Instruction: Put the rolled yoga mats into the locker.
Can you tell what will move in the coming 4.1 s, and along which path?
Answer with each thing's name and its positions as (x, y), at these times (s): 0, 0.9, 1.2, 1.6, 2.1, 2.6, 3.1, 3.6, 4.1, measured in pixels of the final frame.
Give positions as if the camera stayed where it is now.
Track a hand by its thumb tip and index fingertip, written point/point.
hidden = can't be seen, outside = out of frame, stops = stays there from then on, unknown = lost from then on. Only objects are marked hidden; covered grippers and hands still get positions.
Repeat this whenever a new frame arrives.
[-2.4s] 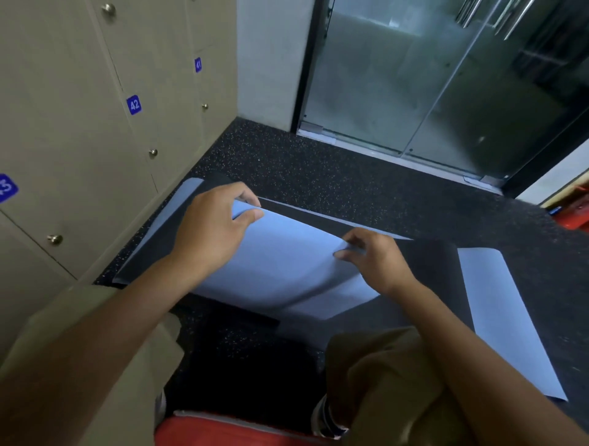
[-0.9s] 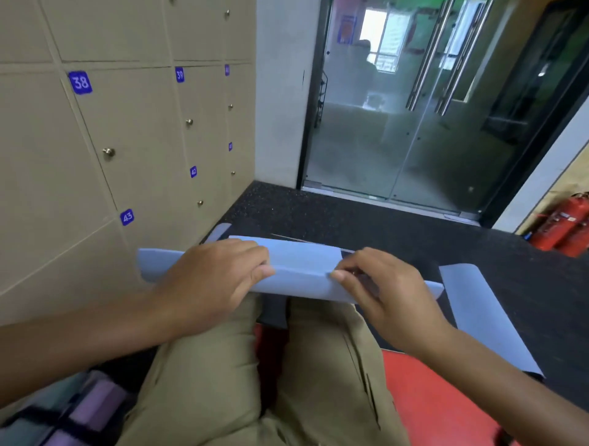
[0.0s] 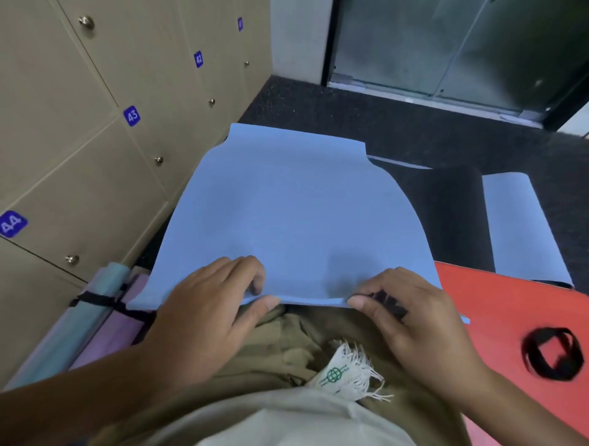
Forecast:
light blue yoga mat: (299, 221) (296, 213) (293, 215) (295, 213) (297, 208) (296, 201) (293, 192) (287, 189) (296, 187)
left hand: (273, 295)/(257, 295) (278, 271)/(262, 274) (284, 299)/(266, 276) (283, 279)/(255, 273) (276, 267)/(255, 262) (282, 252)/(255, 246) (285, 234)/(264, 232) (283, 240)/(256, 235) (281, 230)/(264, 233)
right hand: (354, 297)/(355, 302) (344, 265)/(346, 274) (329, 294)/(350, 281) (334, 280)/(354, 275) (337, 267)/(355, 273) (333, 253)/(368, 254) (329, 238)/(346, 239) (322, 232)/(337, 230) (324, 249)/(355, 242)

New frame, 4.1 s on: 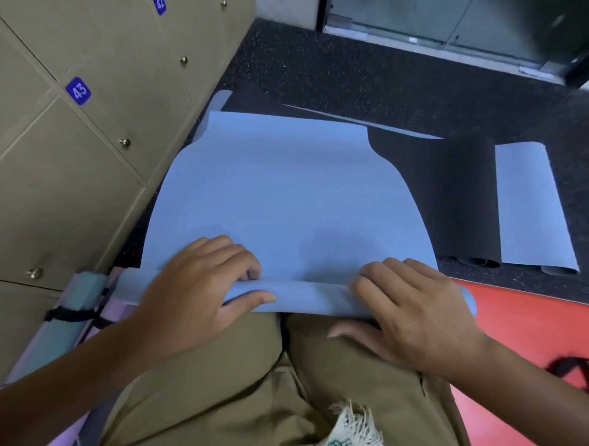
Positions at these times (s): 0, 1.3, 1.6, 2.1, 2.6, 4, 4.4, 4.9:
light blue yoga mat: (290, 221) (291, 198) (290, 193) (290, 182) (292, 180) (298, 164) (294, 159) (296, 155)
left hand: (272, 288)/(250, 283) (273, 244)/(253, 245) (276, 225)/(265, 229) (285, 221)/(279, 203) (288, 229)/(278, 206) (291, 187)/(288, 167) (290, 162)/(292, 147) (294, 192)/(283, 154)
right hand: (330, 314)/(371, 297) (337, 238)/(359, 249) (337, 227)/(348, 232) (324, 219)/(335, 209) (320, 196)/(335, 202) (327, 185)/(340, 173) (321, 171)/(330, 169) (323, 152)/(327, 159)

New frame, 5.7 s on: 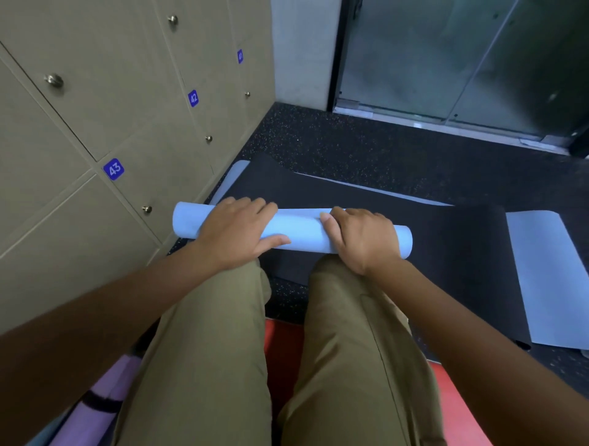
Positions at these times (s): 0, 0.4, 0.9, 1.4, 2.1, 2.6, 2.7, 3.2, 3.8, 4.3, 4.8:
light blue yoga mat: (294, 230) (293, 223) (301, 203) (303, 291) outside outside outside (289, 427) (289, 389) (285, 361) (286, 323)
left hand: (287, 237)/(265, 217) (287, 245)/(260, 211) (287, 222)/(259, 178) (278, 339)/(245, 262) outside outside outside outside/(281, 400) (268, 404)/(279, 351) (274, 408)/(278, 332) (282, 333)/(282, 287)
right hand: (327, 216)/(341, 231) (310, 224)/(331, 220) (337, 226)/(361, 190) (354, 347)/(372, 257) outside outside/(334, 444) outside/(330, 440) (331, 443)/(323, 407) (321, 406)/(318, 364) (319, 341)/(324, 325) (332, 351)/(335, 292)

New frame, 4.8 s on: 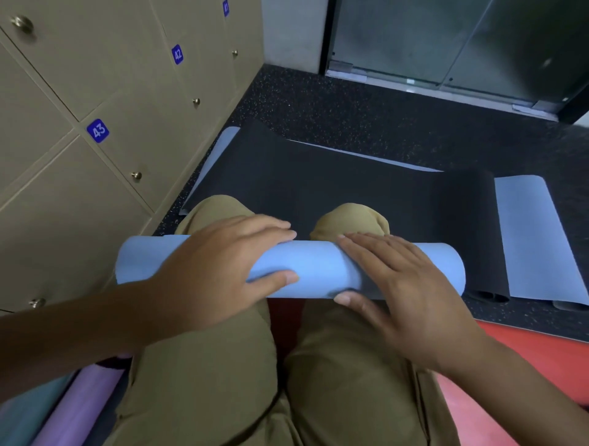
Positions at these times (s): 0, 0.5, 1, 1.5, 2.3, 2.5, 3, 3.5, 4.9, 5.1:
light blue yoga mat: (294, 267) (296, 247) (296, 226) (309, 185) (380, 215) (365, 225) (360, 208) (407, 225) (349, 236) (344, 236)
left hand: (292, 274)/(290, 235) (311, 291)/(307, 226) (309, 259)/(298, 203) (321, 207)/(311, 162) (386, 249)/(372, 173) (409, 226)/(366, 148) (409, 214)/(368, 147) (459, 250)/(451, 178) (457, 306)/(437, 246) (453, 305)/(435, 245)
right hand: (339, 290)/(340, 239) (335, 242)/(334, 219) (356, 240)/(369, 199) (388, 169)/(458, 109) (410, 143)/(458, 12) (365, 143)/(408, 23) (405, 137)/(399, 46) (522, 220)/(554, 115) (588, 421)/outside (571, 425)/outside

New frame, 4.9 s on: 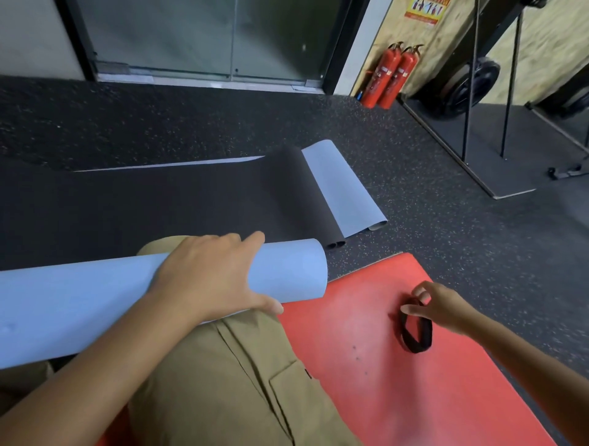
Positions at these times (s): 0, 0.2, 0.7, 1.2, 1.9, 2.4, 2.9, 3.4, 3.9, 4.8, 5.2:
light blue yoga mat: (152, 296) (146, 299) (144, 300) (145, 299) (141, 301) (142, 305) (132, 309) (157, 282) (154, 284) (154, 296) (156, 299)
black elastic strap loop: (415, 326) (412, 335) (392, 324) (353, 299) (333, 276) (323, 263) (298, 260) (280, 214) (273, 222) (286, 241) (280, 249)
left hand: (286, 307)/(252, 256) (283, 307)/(251, 254) (285, 306)/(250, 256) (284, 303)/(250, 255) (285, 301)/(251, 252) (285, 299)/(249, 254) (283, 311)/(250, 256) (219, 296)/(192, 233) (217, 298)/(191, 239) (224, 308)/(202, 241) (225, 309)/(206, 239)
right hand: (402, 313)/(414, 300) (395, 324)/(418, 312) (379, 300)/(392, 312) (360, 303)/(351, 275) (328, 279)/(314, 256) (308, 280)/(309, 232) (285, 273)/(286, 247) (281, 215)/(294, 181) (277, 211)/(281, 180) (291, 224)/(277, 210) (272, 231)/(257, 224)

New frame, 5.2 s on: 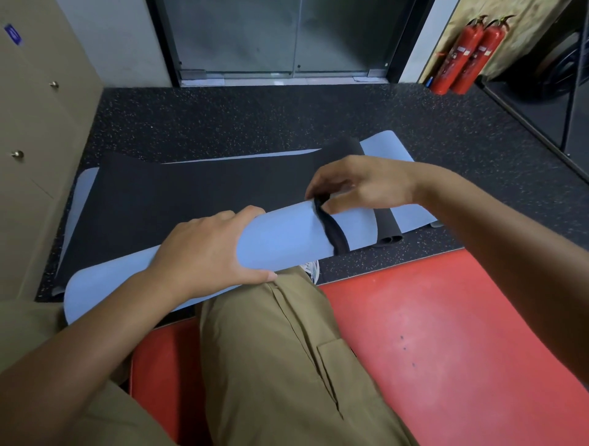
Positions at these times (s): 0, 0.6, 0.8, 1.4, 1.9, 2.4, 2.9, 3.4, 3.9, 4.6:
light blue yoga mat: (223, 256) (231, 250) (228, 241) (202, 228) outside hidden outside outside outside outside
black elastic strap loop: (331, 225) (329, 216) (319, 195) (291, 158) (111, 51) outside outside outside outside outside
left hand: (278, 274)/(265, 212) (280, 273)/(262, 212) (278, 262)/(257, 196) (263, 233)/(240, 174) (62, 159)/(10, 58) outside outside outside outside outside
right hand: (324, 207)/(311, 201) (332, 162)/(320, 188) (340, 144)/(312, 172) (310, 121)/(305, 98) (174, 42)/(169, 19) outside outside outside outside outside

